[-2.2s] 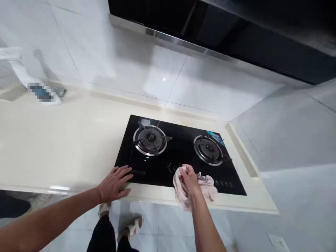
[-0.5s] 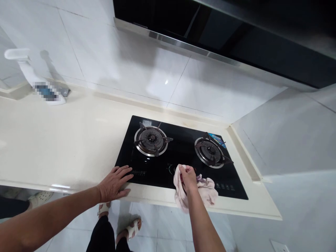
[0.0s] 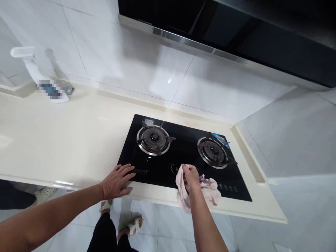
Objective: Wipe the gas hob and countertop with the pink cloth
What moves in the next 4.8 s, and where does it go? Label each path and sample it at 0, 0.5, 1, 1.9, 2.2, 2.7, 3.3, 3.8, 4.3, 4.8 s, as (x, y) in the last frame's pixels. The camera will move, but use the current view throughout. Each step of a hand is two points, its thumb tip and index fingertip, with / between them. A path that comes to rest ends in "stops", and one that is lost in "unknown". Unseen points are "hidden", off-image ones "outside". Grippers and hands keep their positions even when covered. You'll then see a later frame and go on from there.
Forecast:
pink cloth: (198, 189) (198, 189) (197, 189) (196, 191) (171, 192) (195, 196) (192, 188) (193, 186) (166, 196) (169, 155)

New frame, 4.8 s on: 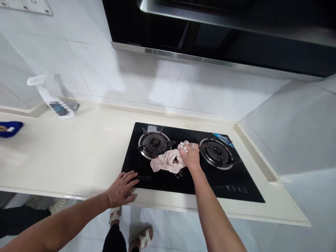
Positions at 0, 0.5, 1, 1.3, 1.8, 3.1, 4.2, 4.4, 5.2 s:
pink cloth: (171, 159) (164, 165) (180, 189) (218, 191) (223, 192) (142, 193) (150, 179) (143, 170) (125, 196)
left hand: (133, 194)/(139, 181) (133, 194)/(139, 181) (134, 193)/(139, 181) (134, 192)/(139, 180) (134, 192)/(140, 180) (67, 174)/(71, 165) (63, 178)/(66, 171) stops
right hand: (180, 148)/(181, 149) (157, 170)/(165, 163) (184, 196)/(187, 187) (223, 194)/(229, 188) (223, 192)/(231, 193) (147, 190)/(154, 185) (144, 173)/(157, 172) (131, 165)/(145, 164) (128, 195)/(143, 186)

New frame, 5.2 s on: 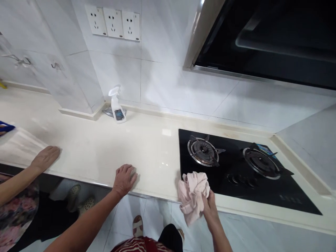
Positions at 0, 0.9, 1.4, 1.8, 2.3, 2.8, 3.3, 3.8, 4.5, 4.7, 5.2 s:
pink cloth: (193, 195) (148, 186) (156, 180) (159, 177) (160, 142) (109, 151) (170, 178) (99, 174) (174, 201) (158, 196) (149, 156)
left hand: (135, 174)/(135, 170) (136, 175)/(135, 171) (133, 178)/(132, 168) (173, 192)/(169, 170) (169, 148)/(167, 138) (117, 151)/(114, 143) (178, 188)/(177, 178) (105, 178)/(105, 168) (176, 210)/(180, 205) (157, 204)/(162, 199) unknown
right hand: (201, 194)/(205, 187) (147, 196)/(146, 183) (180, 178)/(181, 174) (189, 183)/(193, 176) (189, 183)/(194, 175) (189, 182)/(193, 174) (189, 183)/(192, 175) (190, 184)/(194, 175) (190, 185)/(194, 177) (190, 184)/(194, 177) (189, 176)/(193, 171)

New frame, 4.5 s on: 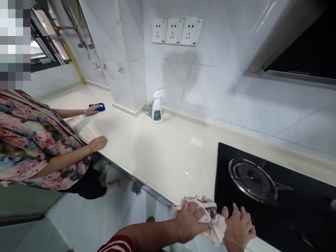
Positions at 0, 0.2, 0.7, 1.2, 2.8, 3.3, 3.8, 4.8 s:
pink cloth: (202, 218) (185, 204) (182, 160) (179, 132) (201, 130) (162, 134) (145, 160) (170, 174)
left hand: (202, 229)/(209, 226) (182, 211)/(188, 209) unknown
right hand: (226, 209)/(233, 202) (226, 207)/(233, 202) (226, 198)/(234, 194) (225, 201)/(230, 196) unknown

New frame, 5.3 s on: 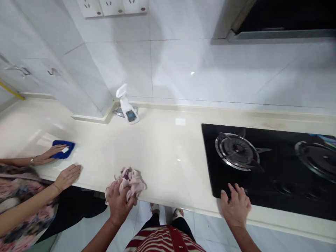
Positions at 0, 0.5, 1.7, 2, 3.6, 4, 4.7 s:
pink cloth: (128, 185) (190, 203) (299, 236) hidden (202, 134) (202, 141) (277, 194)
left hand: (132, 193)/(130, 189) (194, 213)/(201, 205) (152, 177)/(151, 170) stops
right hand: (223, 192)/(228, 184) (244, 206)/(242, 196) (290, 231)/(291, 219) unknown

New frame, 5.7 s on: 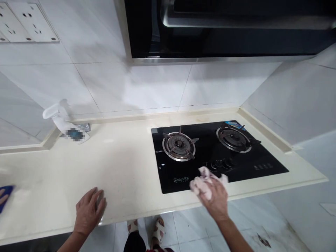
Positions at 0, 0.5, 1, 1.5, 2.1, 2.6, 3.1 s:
pink cloth: (207, 185) (169, 197) (143, 157) (115, 209) (95, 223) (180, 208) (220, 188)
left hand: (101, 199)/(100, 192) (102, 201)/(102, 193) (98, 204)/(98, 194) (89, 205)/(95, 198) (69, 211)/(74, 205) (74, 207)/(73, 204) (78, 199)/(74, 200)
right hand: (200, 190)/(203, 181) (164, 208)/(164, 198) (134, 162)/(137, 155) (111, 237)/(104, 223) (81, 250)/(76, 246) (181, 219)/(171, 220) (219, 194)/(219, 179)

